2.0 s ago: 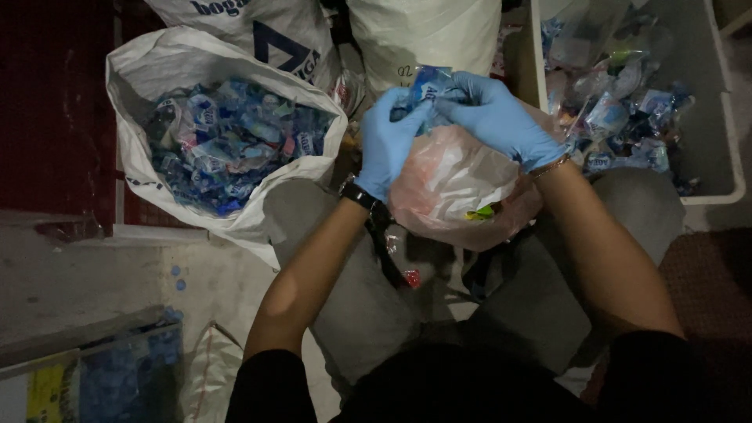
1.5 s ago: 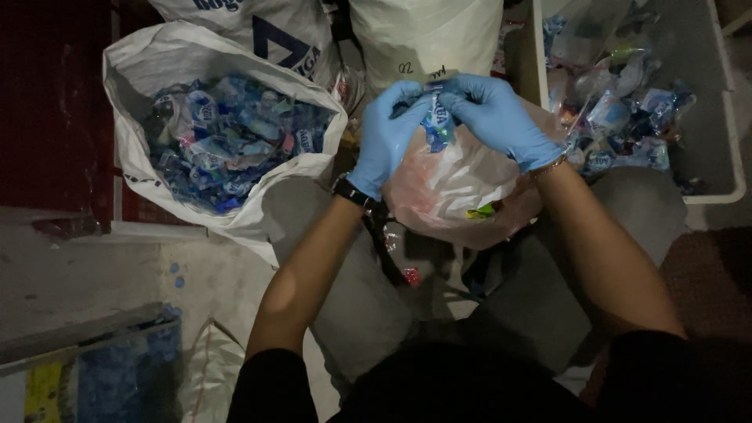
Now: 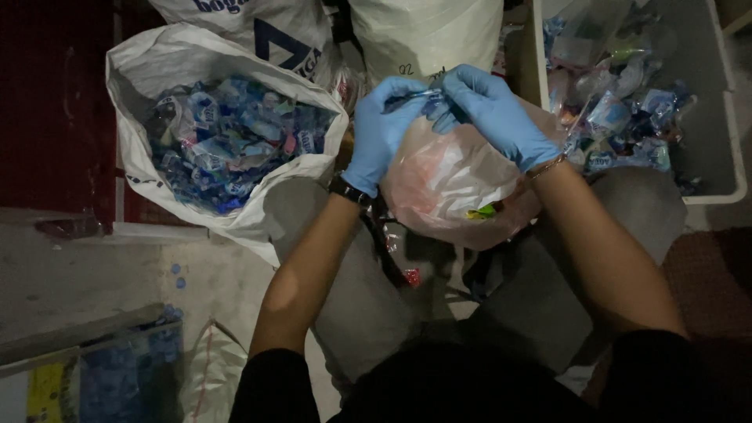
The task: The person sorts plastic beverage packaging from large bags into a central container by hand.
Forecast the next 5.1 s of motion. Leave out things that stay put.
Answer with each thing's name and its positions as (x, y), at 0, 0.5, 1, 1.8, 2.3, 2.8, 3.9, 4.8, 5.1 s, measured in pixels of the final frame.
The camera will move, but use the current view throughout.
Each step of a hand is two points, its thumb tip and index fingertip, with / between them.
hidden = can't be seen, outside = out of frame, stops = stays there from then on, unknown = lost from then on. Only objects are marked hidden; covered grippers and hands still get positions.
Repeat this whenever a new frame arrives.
small blue AQUA label: (435, 103) (434, 102) (340, 76) hidden hidden hidden hidden hidden hidden
crumpled blue and clear label: hidden hidden hidden hidden hidden (676, 79) (424, 82) (210, 123) hidden
long blue and white AQUA label: hidden hidden hidden hidden hidden (675, 84) (498, 86) (511, 96) (514, 98)
left hand: (427, 99)/(426, 90) (431, 102)/(431, 90) (368, 66)/(358, 60) (409, 121)/(423, 112) (406, 128)/(416, 122) (407, 123)/(422, 113) (414, 82)/(420, 65) (261, 152)/(252, 144) (268, 144)/(257, 143)
right hand: (442, 82)/(437, 96) (434, 98)/(434, 95) (455, 94)/(446, 74) (578, 159)/(578, 148) (561, 150)/(565, 148) (670, 78)/(665, 68) (501, 60)/(496, 41) (539, 36)/(542, 20) (532, 41)/(533, 27)

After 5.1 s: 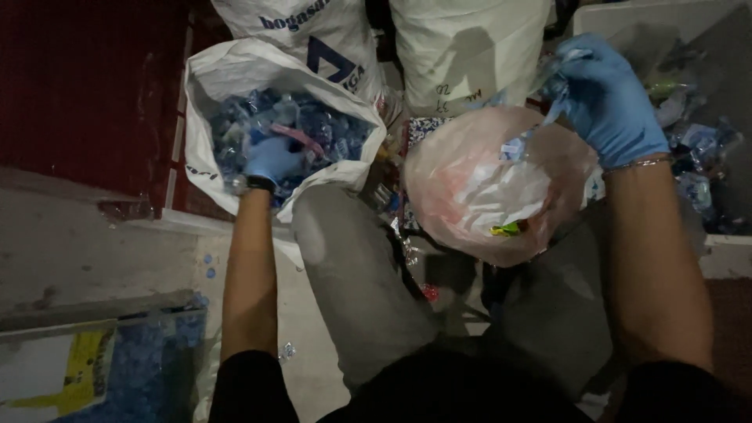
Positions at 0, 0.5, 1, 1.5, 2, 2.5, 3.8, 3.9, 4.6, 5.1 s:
long blue and white AQUA label: (544, 120) (530, 117) (512, 123) (514, 114) (505, 120) (513, 109) (460, 108) (474, 109) (464, 116) (488, 134)
left hand: (308, 149)/(298, 148) (414, 127)/(417, 82) (441, 99)/(448, 88) (344, 90)/(322, 56) (494, 144)/(497, 133) (496, 159)/(501, 147) (435, 98)/(444, 85) (444, 108)/(450, 97) (459, 115)/(462, 104) (454, 119)/(468, 107)
right hand: (565, 69)/(566, 56) (536, 79)/(540, 65) (501, 99)/(490, 77) (505, 88)/(503, 70) (514, 75)/(522, 63) (529, 61)/(539, 49) (472, 117)/(473, 131) (483, 104)/(478, 121) (460, 123)/(455, 107) (479, 114)/(469, 111)

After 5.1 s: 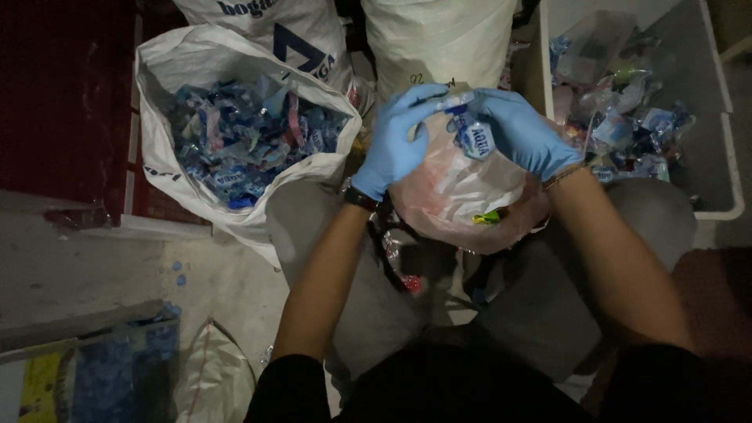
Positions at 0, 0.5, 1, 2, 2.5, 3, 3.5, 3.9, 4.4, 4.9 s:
long blue and white AQUA label: (469, 127) (426, 115) (451, 100) (453, 84) (394, 114) (263, 90) hidden hidden hidden hidden
left hand: (434, 112)/(448, 100) (431, 117)/(430, 109) (445, 131)/(450, 119) (401, 103)/(408, 93) (397, 118)/(413, 103) (270, 102)/(261, 78) (402, 161)/(419, 156) (405, 164)/(417, 159) (405, 166)/(422, 162) (413, 169)/(431, 164)
right hand: (460, 107)/(449, 104) (439, 133)/(439, 94) (451, 104)/(444, 86) (461, 94)/(458, 95) (463, 120)/(453, 130) (640, 81)/(636, 86) (602, 167)/(617, 163) (580, 174)/(584, 179) (632, 116)/(636, 111) (660, 97)/(669, 98)

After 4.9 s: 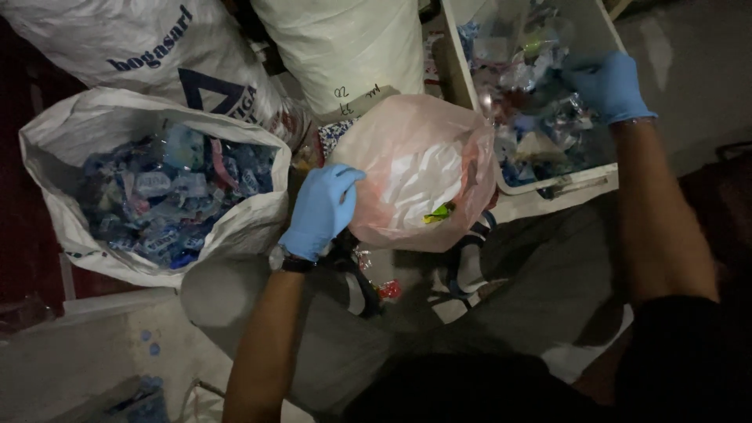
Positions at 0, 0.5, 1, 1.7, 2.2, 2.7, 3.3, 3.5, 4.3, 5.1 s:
crumpled dark blue label: (569, 80) (579, 48) (599, 44) (655, 14) (515, 33) (183, 127) hidden hidden hidden hidden
left hand: (349, 187)/(365, 178) (384, 166)/(398, 142) (550, 119)/(579, 65) (572, 138)/(565, 118) (503, 39)/(504, 24) (198, 131)/(199, 108) (314, 137)/(320, 123) (369, 165)/(377, 154) (375, 171)/(383, 170) (398, 159)/(404, 136)
right hand: (564, 66)/(572, 65) (590, 41)/(587, 48) (601, 34)/(600, 42) (682, 8)/(683, 9) (526, 31)/(523, 31) (508, 27)/(501, 17) (511, 69)/(511, 75) (544, 81)/(554, 88) (518, 144)/(526, 133) (551, 38)/(559, 28)

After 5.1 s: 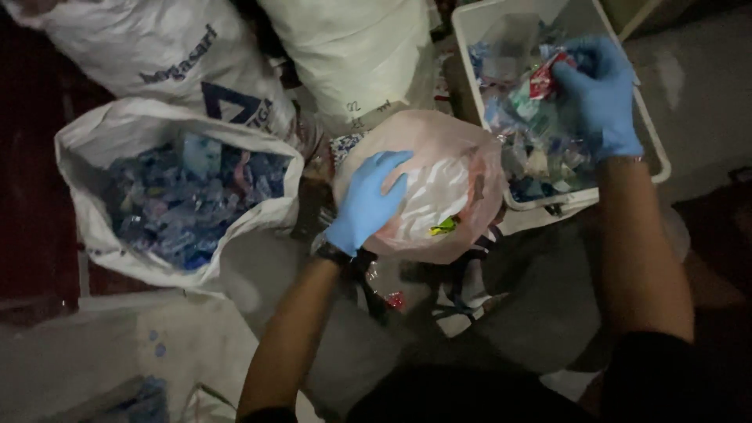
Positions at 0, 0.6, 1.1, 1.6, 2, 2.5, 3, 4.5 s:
pale green and clear label: (525, 103) (411, 137) (367, 160) (369, 173) (366, 169) (354, 162) (353, 181) (383, 161)
red and white label: (546, 76) (427, 95) (465, 66) (418, 161) (418, 188) (417, 191) (415, 207) (427, 176)
blue AQUA label with yellow patch: hidden (442, 73) (475, 118) (439, 167) (451, 193) (446, 192) (440, 205) (451, 178)
left hand: (406, 174)/(412, 153) (376, 148)/(375, 140) (321, 143)/(321, 133) (324, 148)/(325, 140) (330, 145)/(326, 134) (304, 138)/(304, 130) (324, 145)/(323, 138) (390, 169)/(385, 145)
right hand: (556, 64)/(563, 55) (440, 85)/(443, 73) (478, 60)/(486, 49) (421, 150)/(391, 117) (421, 181)/(397, 157) (409, 184)/(386, 164) (405, 198)/(378, 182) (419, 164)/(399, 151)

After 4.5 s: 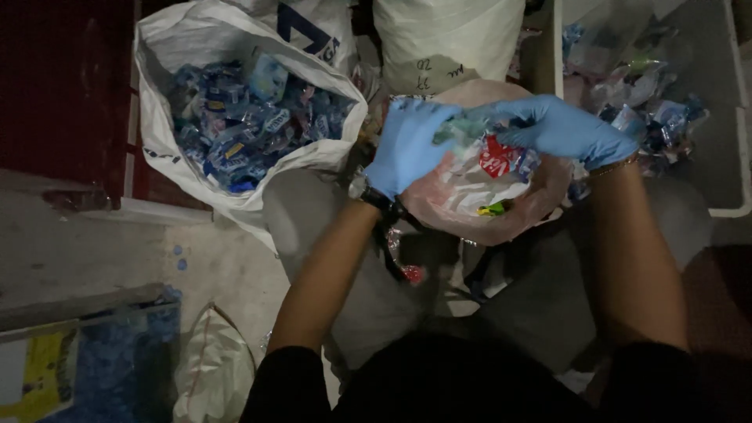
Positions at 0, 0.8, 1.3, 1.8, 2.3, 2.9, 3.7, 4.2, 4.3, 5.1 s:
pale green and clear label: (461, 127) (255, 77) (233, 100) stops
red and white label: (497, 155) (503, 142) (485, 101) (469, 99) (416, 78) (223, 70) (241, 111) stops
blue AQUA label with yellow patch: (524, 162) (533, 154) (497, 125) (481, 128) (463, 97) (481, 111) (483, 116) (466, 117) (460, 107) (461, 115)
left hand: (458, 139)/(461, 112) (225, 87)/(220, 73) (418, 112)/(421, 82) (448, 101)/(451, 96) (393, 76)/(396, 72) (226, 94)/(204, 65) (466, 127)/(462, 119) (456, 108)/(450, 104) (447, 101)/(443, 103) (454, 106)/(458, 91)
right hand: (495, 140)/(475, 122) (506, 124)/(485, 108) (498, 96)/(488, 63) (488, 92)/(484, 76) (496, 84)/(491, 76) (509, 79)/(507, 84) (503, 73)/(495, 62) (463, 123)/(454, 110) (479, 88)/(461, 94) (471, 95)/(458, 90)

